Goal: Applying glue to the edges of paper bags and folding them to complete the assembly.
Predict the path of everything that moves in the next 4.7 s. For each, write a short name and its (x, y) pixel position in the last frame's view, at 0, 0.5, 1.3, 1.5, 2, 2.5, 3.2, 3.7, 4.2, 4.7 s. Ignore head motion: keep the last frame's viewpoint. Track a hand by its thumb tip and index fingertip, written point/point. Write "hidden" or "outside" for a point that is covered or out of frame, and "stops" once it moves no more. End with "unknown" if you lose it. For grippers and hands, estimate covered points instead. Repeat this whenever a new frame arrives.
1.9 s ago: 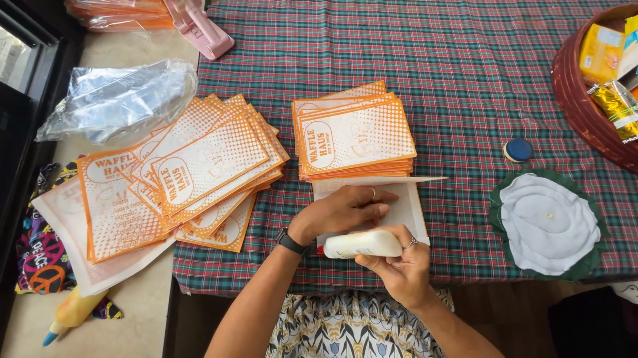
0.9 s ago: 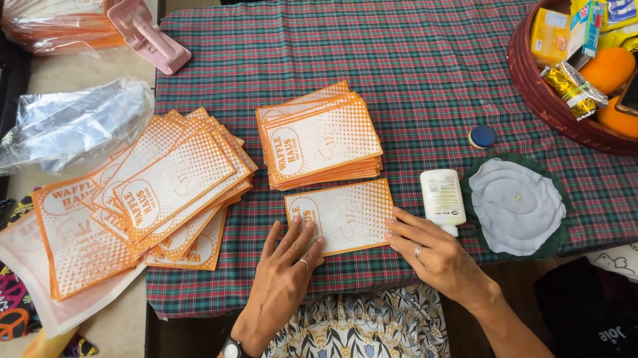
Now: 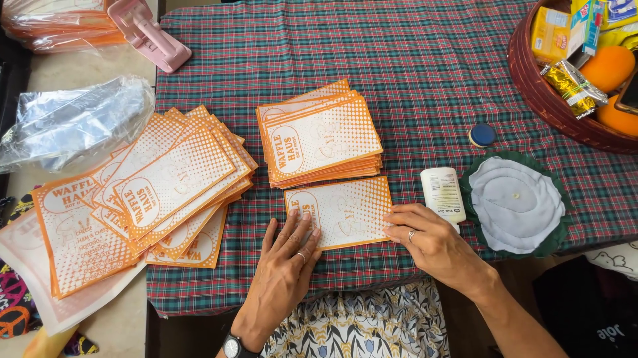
orange and white Waffle Haus paper bag: (340, 214) (342, 212) (338, 224) (337, 231) (337, 231) (337, 233) (339, 282) (191, 177) stops
orange and white Waffle Haus paper bag: (323, 137) (323, 137) (323, 137) (323, 137) (323, 137) (323, 137) (323, 139) (336, 220) stops
left hand: (319, 254)/(321, 229) (316, 252)/(315, 236) (309, 268)/(305, 250) (300, 269)/(305, 258) (313, 268)/(304, 261) (315, 227)/(320, 200) (331, 291)/(345, 264) (270, 207)/(216, 159) (339, 254)/(336, 225) (362, 218)/(362, 210)
right hand: (395, 236)/(383, 229) (390, 239)/(385, 230) (386, 252)/(383, 242) (386, 257)/(382, 246) (392, 259)/(380, 209) (392, 261)/(379, 207) (371, 162)/(346, 142) (383, 237)/(382, 207) (412, 222)/(410, 222) (436, 203)/(461, 168)

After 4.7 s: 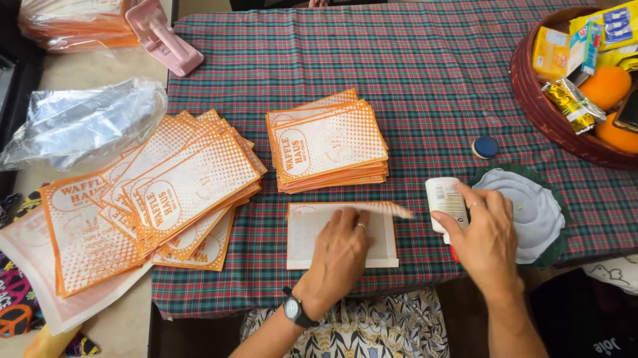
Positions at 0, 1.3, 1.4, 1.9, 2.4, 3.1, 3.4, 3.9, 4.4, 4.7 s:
white glue bottle with red tip: (447, 208) (427, 198) (431, 216) (432, 206) (437, 228) (449, 249) (412, 254) (343, 264) (455, 199) (453, 196)
orange and white Waffle Haus paper bag: (342, 235) (339, 214) (339, 214) (340, 216) (338, 214) (341, 226) (341, 218) (343, 211) (344, 215) (347, 231)
left hand: (363, 231)/(363, 223) (382, 275)/(360, 203) (382, 275)/(363, 201) (379, 281)/(361, 204) (382, 281)/(362, 202) (373, 257)/(362, 203) (357, 250)/(364, 205) (353, 220)/(368, 212) (366, 233)/(368, 231) (373, 262)/(387, 253)
right hand: (437, 217)/(461, 184) (417, 207)/(444, 195) (421, 227)/(447, 213) (418, 213)/(446, 200) (427, 239)/(450, 226) (434, 259)/(457, 244) (398, 265)/(422, 249) (330, 280)/(345, 253) (451, 196)/(477, 175) (457, 192)/(474, 160)

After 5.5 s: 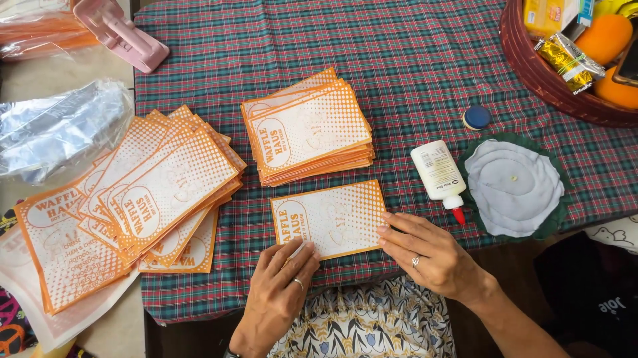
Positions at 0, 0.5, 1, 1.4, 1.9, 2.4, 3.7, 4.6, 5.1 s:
white glue bottle with red tip: (440, 174) (440, 174) (440, 174) (440, 174) (440, 174) (440, 174) (440, 174) (436, 173) (429, 193)
orange and white Waffle Haus paper bag: (330, 220) (330, 218) (329, 219) (331, 220) (331, 222) (333, 221) (167, 182) stops
orange and white Waffle Haus paper bag: (311, 126) (311, 126) (311, 126) (311, 126) (311, 126) (311, 126) (342, 225) (335, 218) (334, 218)
left hand: (314, 268)/(319, 254) (310, 264)/(318, 247) (313, 260)/(317, 247) (316, 261)/(316, 247) (371, 219)/(357, 198) (261, 223)/(252, 202) (348, 267)/(337, 233) (375, 228)/(365, 192) (383, 263)/(362, 188)
right hand: (384, 252)/(378, 242) (382, 249)/(377, 239) (380, 243)/(375, 235) (388, 246)/(370, 181) (386, 247)/(368, 187) (389, 246)/(369, 188) (414, 229)/(397, 213) (427, 191)/(449, 163) (418, 208)/(432, 185)

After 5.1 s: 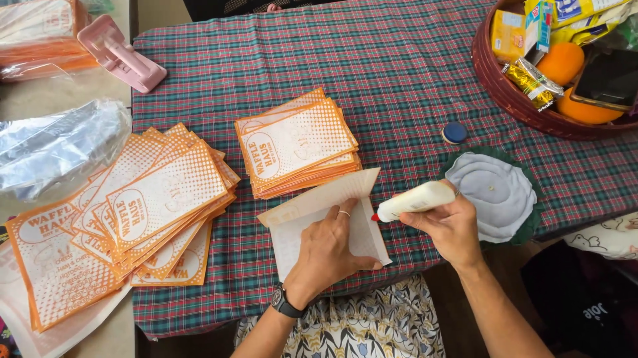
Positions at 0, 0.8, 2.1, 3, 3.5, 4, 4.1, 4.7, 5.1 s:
white glue bottle with red tip: (416, 201) (421, 216) (440, 241) (322, 271) (424, 191) (416, 187) stops
left hand: (375, 268)/(353, 197) (371, 274)/(350, 192) (368, 254)/(355, 196) (343, 213)/(353, 219) (358, 300)/(357, 303) (299, 283)/(315, 267) (299, 283)/(314, 264) (305, 281)/(311, 263) (326, 269)/(316, 268)
right hand: (406, 216)/(418, 193) (406, 232)/(425, 213) (428, 257)/(442, 239) (317, 287)/(324, 259) (424, 191)/(429, 176) (379, 262)/(371, 254) (378, 260)/(371, 251) (376, 257)/(367, 234) (382, 257)/(358, 201)

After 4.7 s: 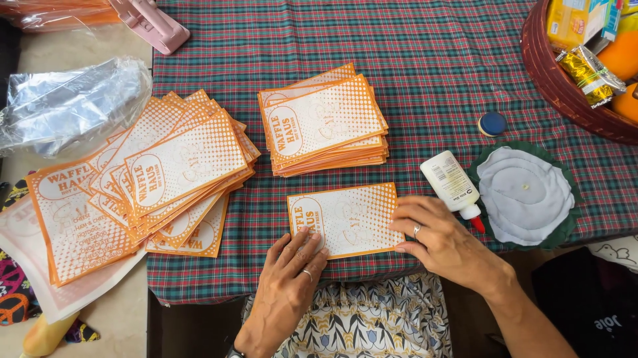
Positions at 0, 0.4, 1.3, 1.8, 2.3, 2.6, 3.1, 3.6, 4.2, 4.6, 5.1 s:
white glue bottle with red tip: (451, 184) (451, 184) (451, 184) (451, 184) (451, 184) (451, 184) (451, 184) (451, 184) (454, 179) (455, 184) (436, 168)
orange and white Waffle Haus paper bag: (345, 221) (345, 221) (344, 226) (191, 174) (164, 140) stops
orange and white Waffle Haus paper bag: (324, 116) (324, 116) (324, 116) (342, 165) (347, 215) (348, 214) (345, 219) (343, 215) (347, 204) stops
left hand: (319, 266)/(328, 249) (343, 257)/(333, 255) (375, 253)/(336, 200) (179, 205)/(191, 150) (359, 255)/(351, 217) (356, 251)/(352, 217) (369, 216)/(365, 231) (394, 237)/(378, 188) (392, 245)/(372, 179) (394, 255)/(374, 176) (387, 261)/(374, 175)
right hand: (396, 249)/(389, 225) (400, 249)/(383, 189) (375, 217)/(381, 187) (387, 187)/(363, 178) (415, 225)/(401, 202) (415, 220)/(409, 221) (412, 223)/(397, 210) (401, 249)/(401, 246) (445, 196)/(473, 157) (427, 200)/(449, 172) (415, 180)/(440, 163)

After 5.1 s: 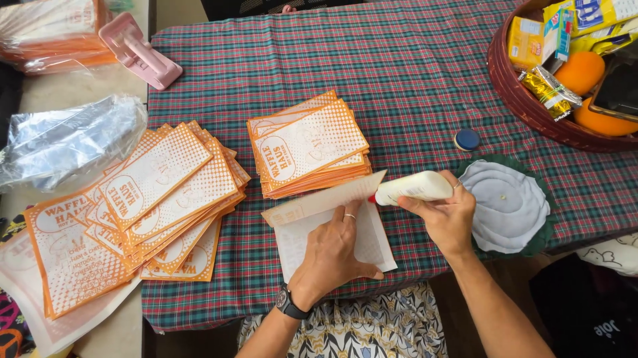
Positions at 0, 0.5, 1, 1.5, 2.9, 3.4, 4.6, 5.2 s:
white glue bottle with red tip: (413, 188) (419, 204) (419, 209) (433, 241) (329, 270) (432, 212) (431, 202) (431, 202)
orange and white Waffle Haus paper bag: (333, 227) (331, 227) (332, 230) (331, 232) (327, 228) (328, 240) (327, 236) (332, 237)
left hand: (374, 280)/(357, 197) (374, 282)/(356, 193) (374, 282)/(356, 196) (380, 283)/(358, 194) (346, 217)/(360, 215) (334, 300)/(336, 290) (314, 289)/(311, 264) (297, 242)/(306, 215)
right hand: (397, 200)/(419, 182) (404, 216)/(428, 198) (401, 221)/(426, 205) (424, 256)/(437, 237) (323, 289)/(328, 259) (432, 209)/(454, 170) (390, 258)/(362, 203) (390, 257)/(366, 202)

